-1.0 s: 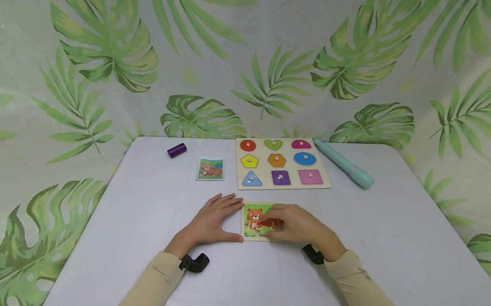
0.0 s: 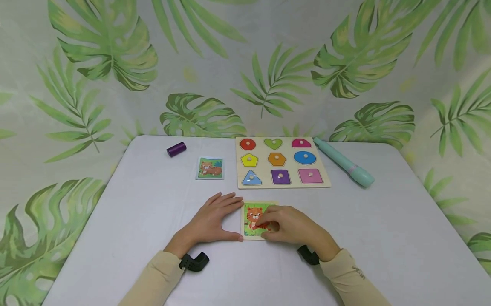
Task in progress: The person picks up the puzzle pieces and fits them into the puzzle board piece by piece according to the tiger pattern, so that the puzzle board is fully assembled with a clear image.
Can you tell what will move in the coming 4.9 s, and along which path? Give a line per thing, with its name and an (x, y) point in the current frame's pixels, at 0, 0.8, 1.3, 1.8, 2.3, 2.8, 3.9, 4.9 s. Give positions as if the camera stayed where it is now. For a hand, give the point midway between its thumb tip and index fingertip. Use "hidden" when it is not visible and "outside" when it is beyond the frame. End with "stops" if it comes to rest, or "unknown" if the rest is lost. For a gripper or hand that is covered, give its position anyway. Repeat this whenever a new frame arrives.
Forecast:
right hand: (262, 230) (263, 229) (273, 229) (287, 229) (301, 231) (314, 235) (333, 250) (344, 250)

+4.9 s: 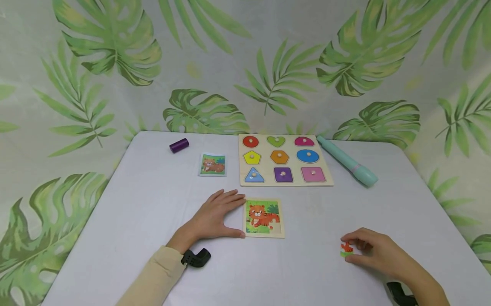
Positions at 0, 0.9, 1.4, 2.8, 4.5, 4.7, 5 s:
orange and green corner jigsaw piece: (347, 251) (344, 248) (345, 248) (326, 233) (295, 224) (292, 224) (286, 225)
right hand: (346, 249) (344, 248) (345, 248) (326, 234) (295, 224) (291, 224) (285, 227)

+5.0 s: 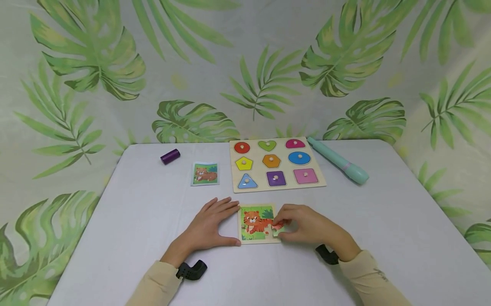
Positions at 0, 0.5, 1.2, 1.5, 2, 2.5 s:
orange and green corner jigsaw piece: (278, 229) (272, 231) (270, 233) stops

